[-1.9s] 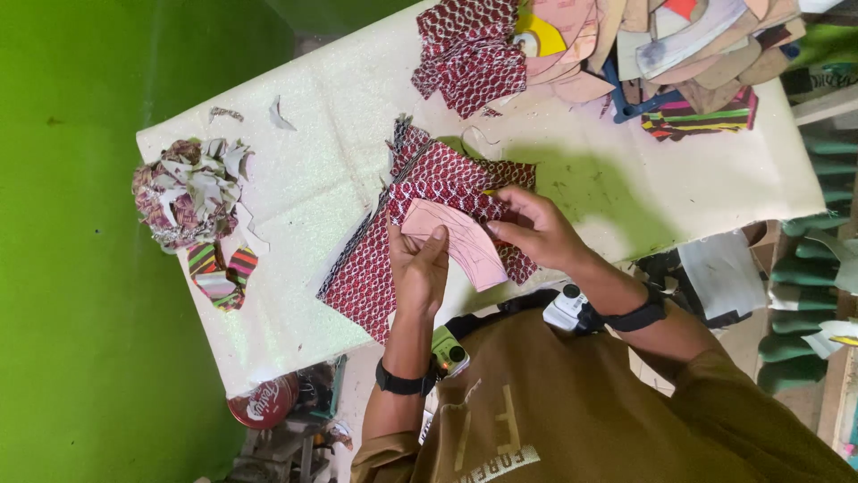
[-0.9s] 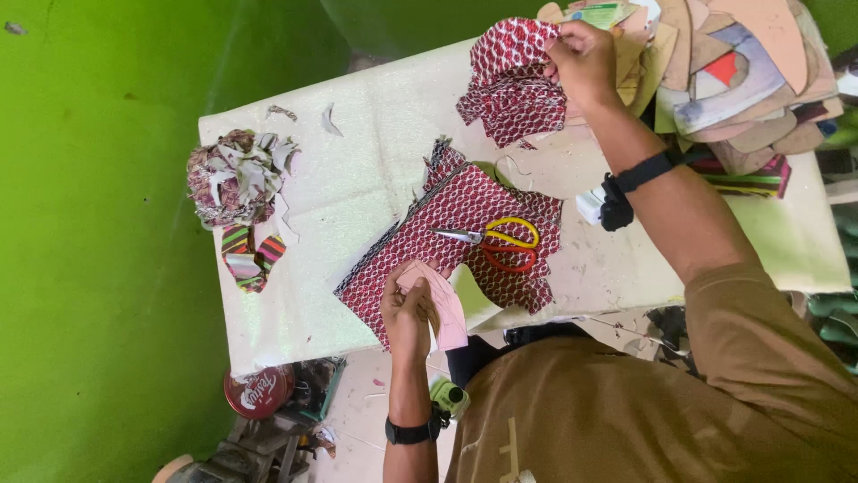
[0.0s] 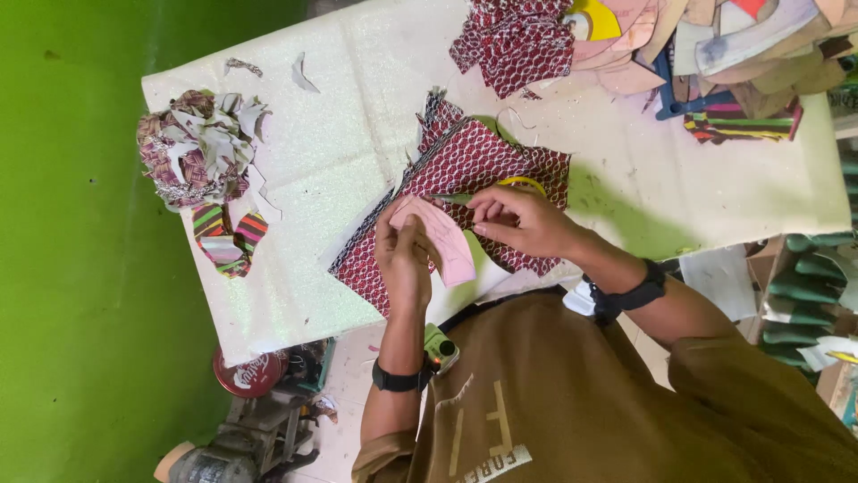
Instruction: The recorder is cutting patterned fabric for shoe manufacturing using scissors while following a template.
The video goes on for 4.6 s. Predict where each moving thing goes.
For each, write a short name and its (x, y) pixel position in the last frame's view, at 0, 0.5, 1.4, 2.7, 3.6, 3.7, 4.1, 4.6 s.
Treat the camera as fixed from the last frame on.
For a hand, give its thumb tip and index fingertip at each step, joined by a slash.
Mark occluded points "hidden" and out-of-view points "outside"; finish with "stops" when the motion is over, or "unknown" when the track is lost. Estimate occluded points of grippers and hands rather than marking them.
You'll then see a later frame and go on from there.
pink curved paper template: (440, 235) (443, 249) (479, 239) (510, 292) (465, 266) (465, 272) (471, 290) (440, 272)
large red patterned fabric sheet: (449, 188) (449, 188) (449, 188) (443, 240) (440, 230) (439, 230) (441, 231) (416, 208)
left hand: (411, 218)/(407, 199) (410, 235)/(414, 227) (413, 280)/(420, 277) (449, 339)/(460, 324) (354, 303)/(374, 310) (356, 293)/(369, 292) (351, 244)/(348, 234) (325, 199)/(318, 188)
right hand: (480, 226)/(473, 208) (472, 267)/(464, 260) (505, 240)/(499, 233) (527, 278)/(521, 278) (488, 254)/(478, 253) (488, 258)/(478, 258) (485, 274)/(484, 279) (457, 262)/(457, 260)

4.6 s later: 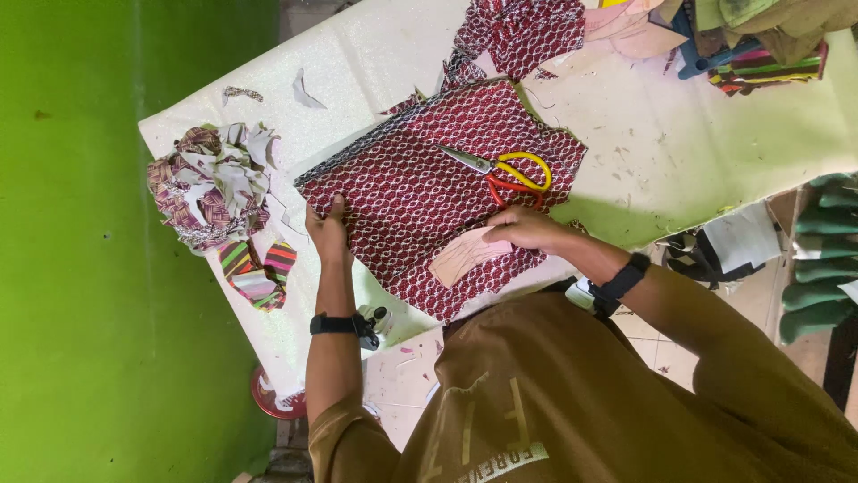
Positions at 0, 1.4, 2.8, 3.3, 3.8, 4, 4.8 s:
pink curved paper template: (469, 252) (435, 271) (410, 285) (409, 289) (403, 297) (403, 296) (410, 291)
large red patterned fabric sheet: (436, 190) (402, 207) (390, 206) (396, 203) (389, 205) (394, 203) (407, 197)
scissors with red and yellow handles: (499, 170) (499, 170) (499, 170) (499, 170) (499, 170) (499, 170) (458, 174)
left hand: (341, 198)/(331, 188) (388, 303)/(403, 282) (379, 305)/(398, 288) (408, 298)/(417, 290) (411, 289)/(412, 278) (412, 288)/(416, 279) (424, 285)/(424, 282)
right hand: (485, 239)/(484, 238) (459, 257)/(458, 264) (429, 276)/(441, 273) (441, 278)/(447, 278) (436, 285)/(441, 283) (435, 285)/(441, 281) (502, 184)/(500, 167)

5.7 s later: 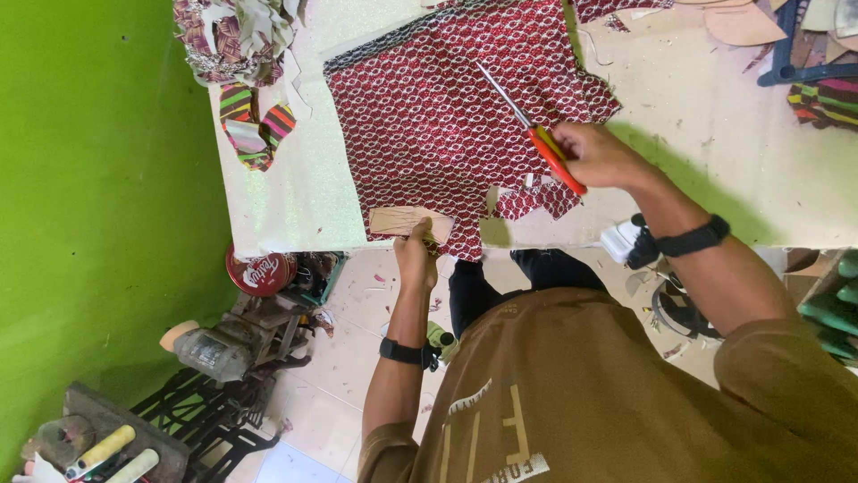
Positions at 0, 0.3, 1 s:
scissors with red and yellow handles: (536, 134) (561, 212) (537, 224)
right hand: (555, 165)/(560, 158) (580, 245)/(567, 231) (567, 233)/(540, 244)

